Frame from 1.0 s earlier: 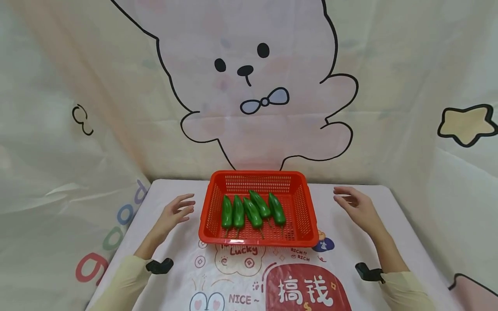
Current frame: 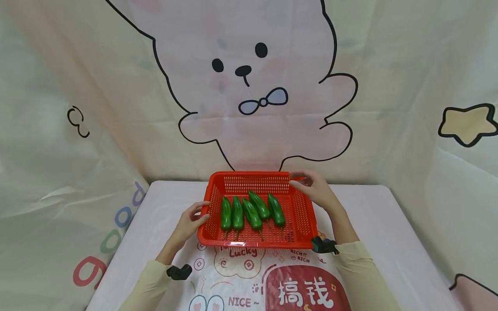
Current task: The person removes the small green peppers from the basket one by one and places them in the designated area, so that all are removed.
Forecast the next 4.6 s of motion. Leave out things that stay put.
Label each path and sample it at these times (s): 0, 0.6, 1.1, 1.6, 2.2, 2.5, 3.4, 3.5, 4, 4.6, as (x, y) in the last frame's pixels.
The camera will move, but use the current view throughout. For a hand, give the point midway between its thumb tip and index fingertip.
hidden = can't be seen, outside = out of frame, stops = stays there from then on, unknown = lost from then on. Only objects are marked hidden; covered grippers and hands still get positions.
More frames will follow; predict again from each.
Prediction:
green pepper: (277, 212) (277, 212) (277, 212) (277, 212) (277, 212) (276, 212) (275, 210) (275, 209) (268, 200) (259, 190)
right hand: (294, 181) (277, 180) (278, 185) (271, 193) (271, 199) (271, 201) (273, 198) (273, 196) (270, 188) (264, 177)

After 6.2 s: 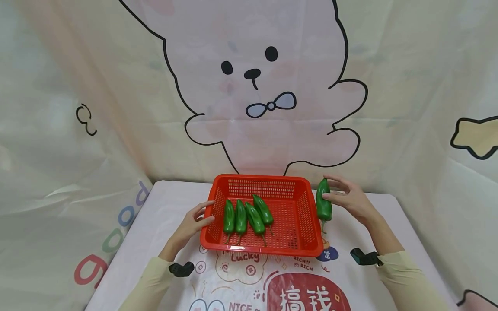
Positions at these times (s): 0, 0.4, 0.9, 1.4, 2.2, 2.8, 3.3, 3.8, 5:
green pepper: (324, 200) (337, 203) (333, 208) (326, 212) stops
right hand: (328, 187) (342, 189) (336, 196) (328, 201) (330, 201) (339, 195) (334, 191) (310, 185) (269, 184)

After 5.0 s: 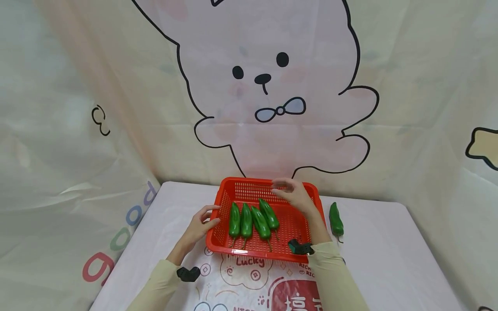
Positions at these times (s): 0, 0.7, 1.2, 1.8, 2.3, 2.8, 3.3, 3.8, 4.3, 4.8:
green pepper: (269, 215) (269, 215) (269, 215) (269, 215) (269, 216) (270, 214) (268, 206) (265, 203) (263, 201) (262, 199)
right hand: (276, 188) (271, 196) (272, 200) (268, 205) (265, 209) (267, 205) (268, 195) (267, 192) (267, 188) (266, 185)

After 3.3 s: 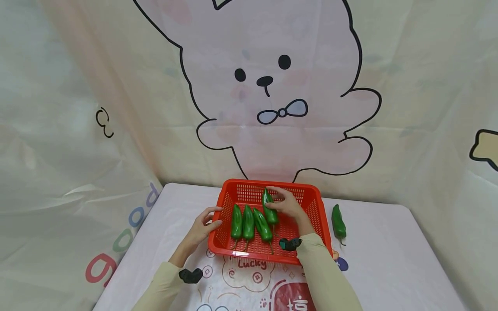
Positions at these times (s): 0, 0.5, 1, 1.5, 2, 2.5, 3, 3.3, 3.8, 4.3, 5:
green pepper: (270, 208) (267, 205) (265, 203) (264, 200) (271, 198) (284, 199) (304, 199) (316, 200) (334, 205) (350, 213) (354, 219)
right hand: (269, 197) (269, 193) (269, 189) (268, 187) (276, 185) (289, 185) (308, 184) (320, 185) (338, 191) (354, 198) (359, 205)

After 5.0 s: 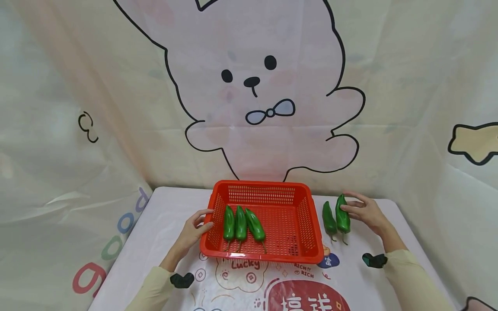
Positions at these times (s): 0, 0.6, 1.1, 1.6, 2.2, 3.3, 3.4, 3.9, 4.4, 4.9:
right hand: (347, 201) (346, 207) (346, 208) (347, 209) (361, 205) (328, 201) (321, 202) (293, 204) (276, 203) (266, 198)

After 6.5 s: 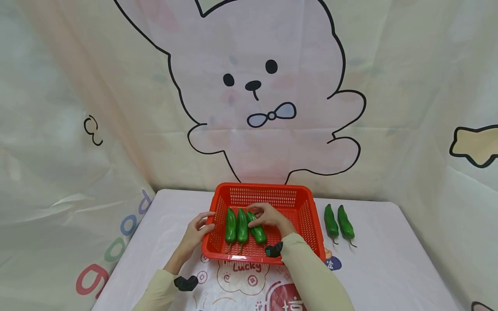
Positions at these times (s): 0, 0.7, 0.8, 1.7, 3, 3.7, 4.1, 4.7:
green pepper: (257, 229) (257, 225) (256, 223) (255, 210) (277, 202) (297, 204) (310, 207) (329, 211)
right hand: (251, 218) (252, 214) (252, 211) (255, 197) (277, 188) (297, 189) (311, 192) (333, 196)

